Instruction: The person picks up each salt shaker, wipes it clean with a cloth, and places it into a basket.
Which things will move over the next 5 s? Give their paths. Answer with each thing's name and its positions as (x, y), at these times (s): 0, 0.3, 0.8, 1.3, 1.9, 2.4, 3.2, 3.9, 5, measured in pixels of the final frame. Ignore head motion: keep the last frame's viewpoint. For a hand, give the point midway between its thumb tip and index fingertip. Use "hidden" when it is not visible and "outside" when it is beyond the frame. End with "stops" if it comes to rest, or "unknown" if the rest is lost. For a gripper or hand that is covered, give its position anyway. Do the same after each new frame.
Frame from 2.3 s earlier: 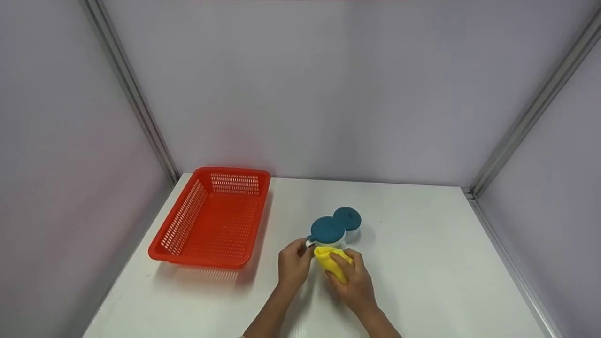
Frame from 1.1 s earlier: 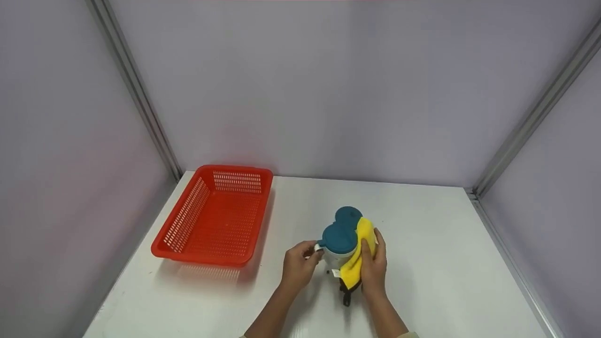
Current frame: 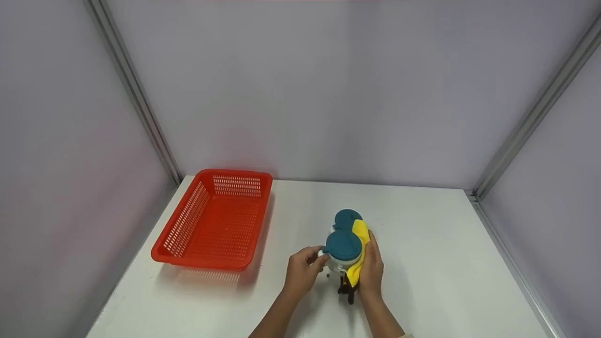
white salt shaker with teal lid: (344, 251) (344, 250) (342, 247) (334, 239) (333, 237) (332, 235) (334, 235) (338, 237) (337, 245)
yellow and black cloth: (359, 258) (358, 258) (352, 258) (345, 257) (343, 260) (344, 259) (337, 264) (332, 273) (356, 263)
right hand: (369, 237) (370, 239) (366, 241) (350, 248) (339, 256) (345, 250) (337, 251) (335, 259) (362, 248)

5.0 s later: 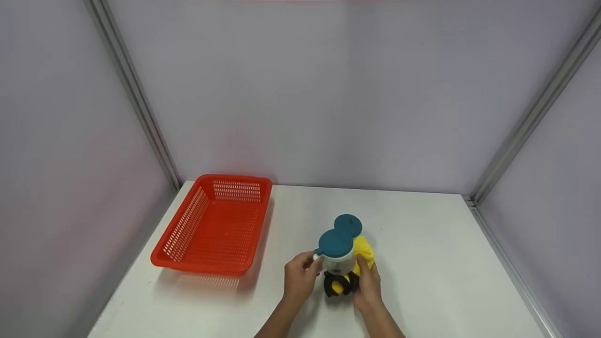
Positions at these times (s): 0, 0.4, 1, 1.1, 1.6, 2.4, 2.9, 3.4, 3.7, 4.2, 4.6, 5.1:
white salt shaker with teal lid: (336, 250) (336, 250) (340, 253) (340, 254) (344, 257) (343, 257) (341, 256) (337, 254) (337, 254) (337, 252) (328, 247) (309, 237)
yellow and black cloth: (355, 268) (356, 266) (355, 271) (355, 273) (359, 273) (363, 263) (361, 258) (358, 259) (356, 263) (354, 270) (362, 267) (384, 269)
left hand: (320, 256) (320, 255) (322, 258) (323, 258) (327, 260) (324, 258) (321, 257) (318, 255) (317, 255) (318, 254) (309, 250) (290, 242)
right hand: (361, 252) (364, 249) (361, 249) (360, 249) (359, 250) (362, 243) (362, 242) (361, 245) (361, 247) (360, 252) (370, 249) (385, 248)

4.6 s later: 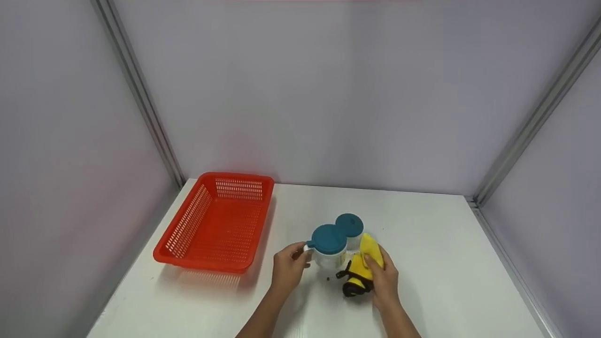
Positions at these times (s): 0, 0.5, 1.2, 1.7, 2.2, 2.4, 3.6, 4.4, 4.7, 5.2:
white salt shaker with teal lid: (329, 246) (309, 236) (266, 224) (236, 220) (224, 219) stops
yellow and black cloth: (362, 267) (384, 269) (389, 276) stops
left hand: (310, 249) (290, 241) (248, 232) (219, 228) (206, 226) (205, 223) (209, 226) (211, 232) stops
right hand: (371, 249) (386, 248) (387, 259) stops

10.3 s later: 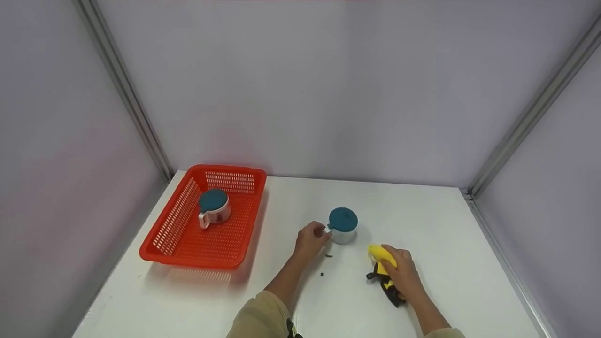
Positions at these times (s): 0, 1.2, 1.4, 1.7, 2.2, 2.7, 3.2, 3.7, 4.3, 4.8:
white salt shaker with teal lid: (343, 225) (339, 226) (339, 226) (337, 227) (334, 229) (329, 232) (327, 236) (324, 238) (327, 241) (332, 248)
yellow and black cloth: (382, 269) (382, 270) (383, 270) (382, 270) (383, 270) (375, 268) (360, 246) (343, 241) (340, 238) (345, 238)
left hand: (327, 232) (328, 233) (326, 232) (323, 232) (319, 232) (313, 234) (310, 238) (310, 241) (314, 245) (316, 250)
right hand: (381, 254) (381, 254) (382, 254) (381, 253) (383, 253) (374, 246) (362, 225) (339, 229) (335, 232) (342, 231)

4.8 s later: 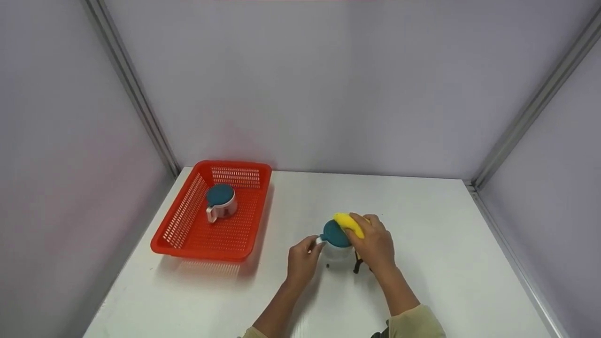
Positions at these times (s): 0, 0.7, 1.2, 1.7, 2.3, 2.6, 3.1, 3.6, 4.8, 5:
white salt shaker with teal lid: (337, 239) (335, 237) (334, 236) (333, 235) (343, 233) (343, 230) (341, 228) (341, 228) (338, 218) (339, 217)
yellow and black cloth: (350, 229) (353, 234) (351, 233) (352, 234) (365, 239) (364, 243) (356, 244) (357, 245) (339, 243) (341, 242)
right hand: (347, 222) (348, 221) (347, 221) (350, 223) (375, 223) (371, 229) (362, 230) (363, 231) (340, 237) (344, 235)

